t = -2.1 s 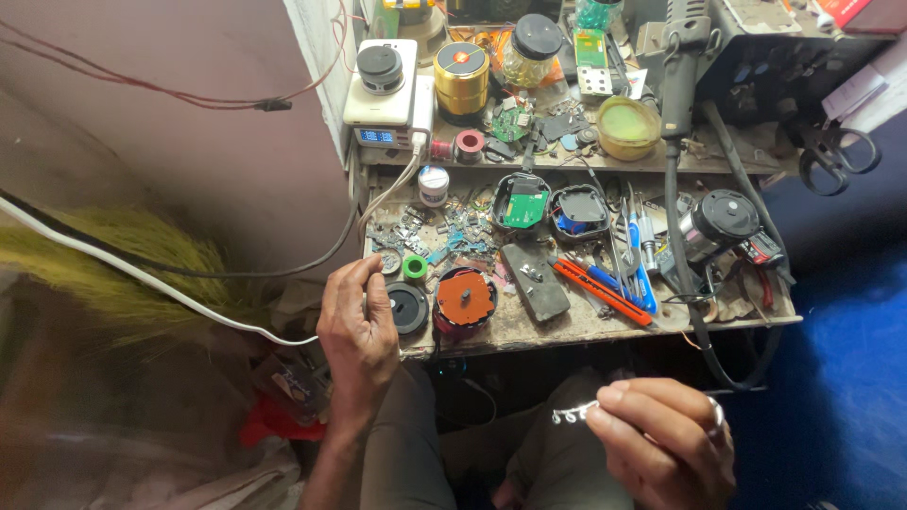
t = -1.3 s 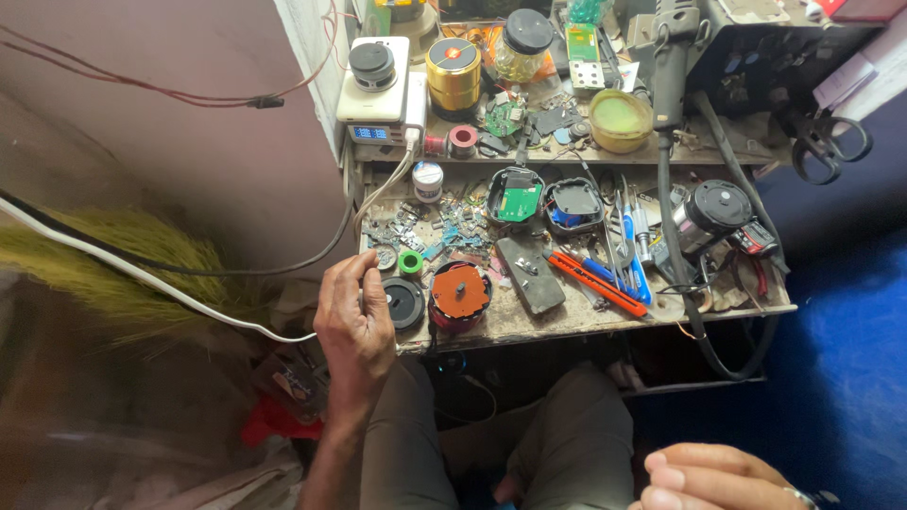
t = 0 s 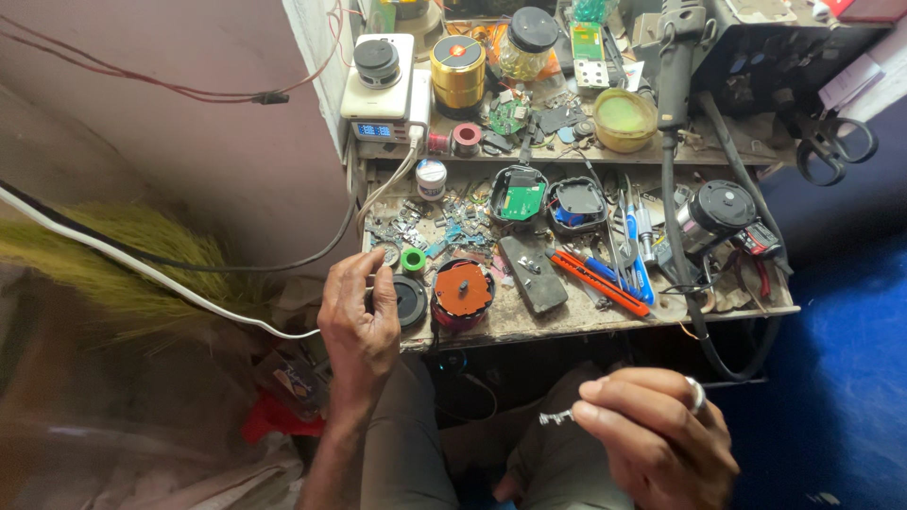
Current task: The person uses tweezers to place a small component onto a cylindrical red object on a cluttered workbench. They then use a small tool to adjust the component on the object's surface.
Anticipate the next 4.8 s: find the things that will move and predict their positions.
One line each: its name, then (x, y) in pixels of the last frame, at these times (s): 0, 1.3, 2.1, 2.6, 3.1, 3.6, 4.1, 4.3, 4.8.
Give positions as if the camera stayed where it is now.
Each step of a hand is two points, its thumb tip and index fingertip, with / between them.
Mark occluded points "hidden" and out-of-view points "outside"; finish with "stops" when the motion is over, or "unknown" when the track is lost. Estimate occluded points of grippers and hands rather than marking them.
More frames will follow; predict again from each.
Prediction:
small silver chain-like metal piece: (557, 417) hidden (605, 441) (628, 459) (612, 421) (602, 416) (587, 388) (580, 356) (566, 311)
left hand: (385, 269)/(380, 251) (389, 270)/(386, 255) (460, 351)/(443, 284) (484, 335)/(465, 281) (488, 319)/(457, 261) (487, 322)/(459, 266) (489, 321)/(463, 271) (489, 322)/(464, 269) (484, 323)/(459, 264)
right hand: (581, 405)/(586, 406) outside/(675, 490) (614, 428)/(626, 426) (632, 444)/(639, 439) (619, 412)/(627, 407) (611, 411)/(618, 401) (598, 391)/(602, 381) (592, 361)/(595, 351) (578, 322)/(582, 312)

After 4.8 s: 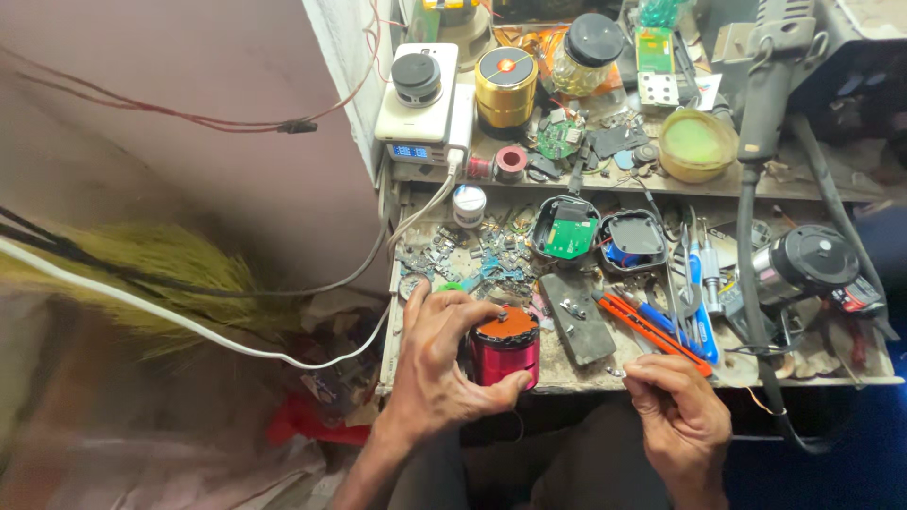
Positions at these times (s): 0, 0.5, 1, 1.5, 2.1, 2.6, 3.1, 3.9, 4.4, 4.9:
small silver chain-like metal piece: (616, 373) (628, 368) (564, 382) (565, 383) (567, 382) (567, 382) (567, 382) hidden hidden hidden
silver metal tweezers: hidden hidden (672, 275) (672, 275) (672, 275) (700, 314) (705, 334) (603, 407) (581, 413) (579, 415)
right hand: (628, 380)/(634, 369) (639, 378)/(647, 366) (591, 390)/(584, 375) (596, 395)/(595, 377) (672, 318)/(694, 310) (748, 332)/(748, 335) (689, 390)/(663, 362) (560, 394)/(555, 364) (540, 390)/(542, 364) (541, 393)/(545, 365)

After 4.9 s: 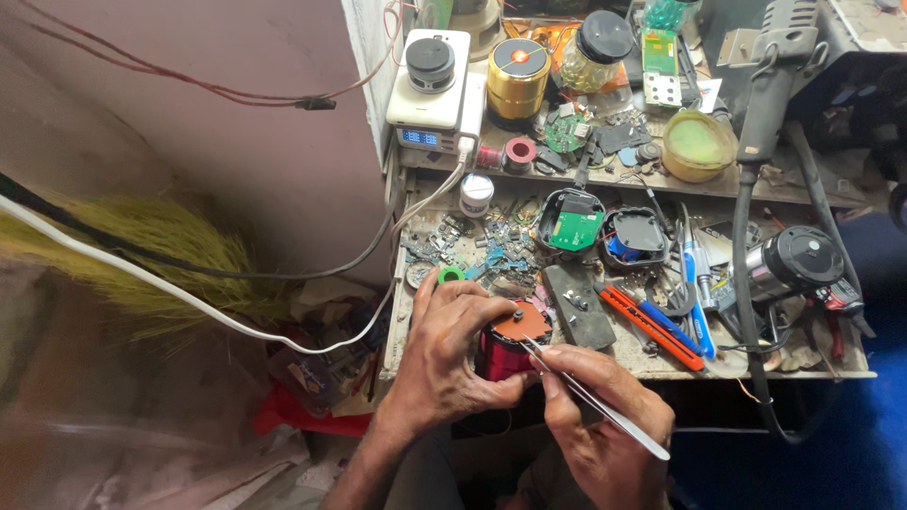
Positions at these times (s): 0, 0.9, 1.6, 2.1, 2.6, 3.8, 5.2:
silver metal tweezers: (595, 399) (601, 405) (590, 417) (595, 415) (583, 421) (570, 425) (583, 418)

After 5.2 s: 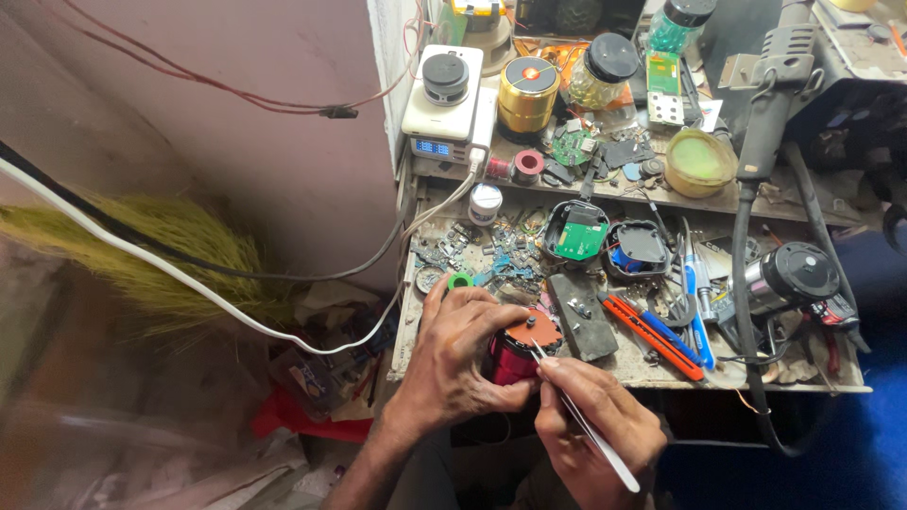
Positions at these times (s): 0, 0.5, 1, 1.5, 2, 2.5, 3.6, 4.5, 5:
silver metal tweezers: (585, 421) (572, 427) (564, 425) (590, 426) (573, 422) (560, 423) (580, 426) (660, 444) (639, 451)
right hand: (549, 384)/(556, 363) (541, 385)/(547, 370) (538, 388)/(543, 370) (556, 391)/(566, 369) (542, 381)/(546, 362) (535, 381)/(539, 366) (550, 389)/(561, 373) (622, 421)/(627, 399) (601, 430)/(611, 407)

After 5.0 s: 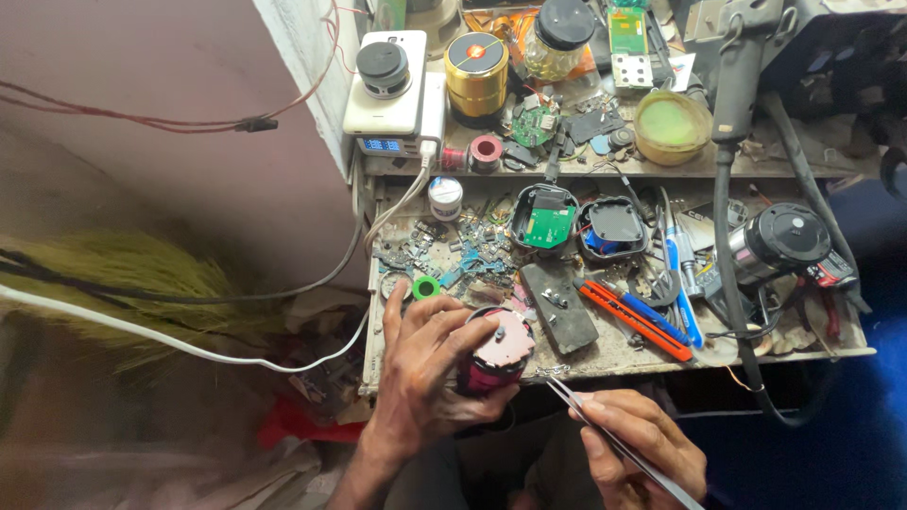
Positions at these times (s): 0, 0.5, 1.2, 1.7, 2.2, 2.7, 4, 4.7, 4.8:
silver metal tweezers: (625, 448) (646, 445) (655, 449) (649, 446) (609, 402) (576, 395) (563, 409) stops
right hand: (585, 427)/(592, 403) (605, 427)/(608, 402) (612, 435)/(612, 406) (608, 432)/(608, 407) (568, 389)/(566, 361) (534, 381)/(533, 355) (525, 381)/(528, 360) (527, 380)/(535, 357) (528, 381)/(536, 358)

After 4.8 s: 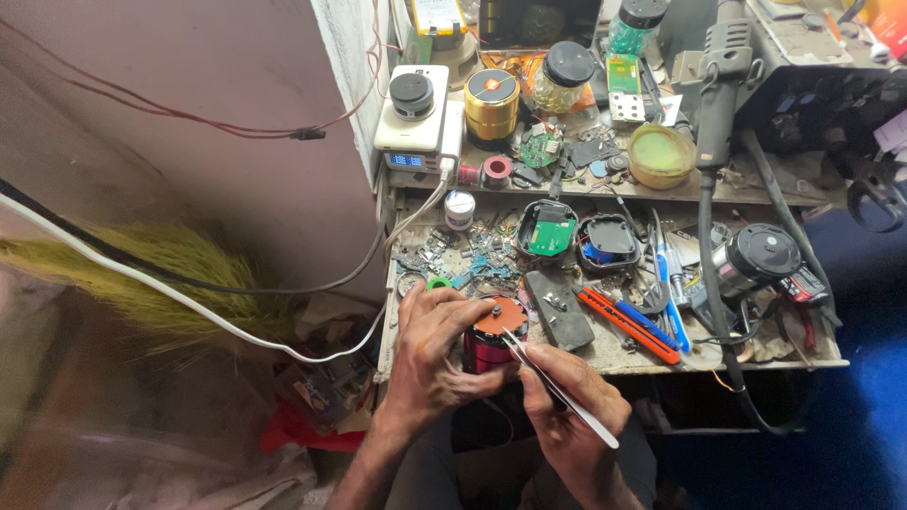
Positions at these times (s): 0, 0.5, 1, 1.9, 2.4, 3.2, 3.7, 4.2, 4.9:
red cylindrical speaker with orange top: (495, 333) (496, 332) (496, 333) (495, 333) (496, 335) (438, 343) (449, 352) (492, 343) (491, 338)
silver metal tweezers: (561, 391) (567, 392) (563, 392) (563, 386) (631, 378) (671, 342) (641, 351) (632, 334) (648, 335)
left hand: (508, 369)/(490, 301) (511, 369)/(491, 302) (506, 369)/(492, 301) (500, 368)/(488, 300) (512, 369)/(490, 299) (459, 384)/(416, 309) (466, 386)/(431, 316) (505, 371)/(479, 311) (511, 367)/(478, 304)
right hand: (527, 370)/(535, 348) (533, 373)/(538, 349) (527, 373)/(532, 348) (530, 367)/(532, 345) (596, 365)/(594, 346) (646, 331)/(652, 322) (621, 344)/(633, 334) (617, 336)/(632, 323) (634, 331)/(642, 320)

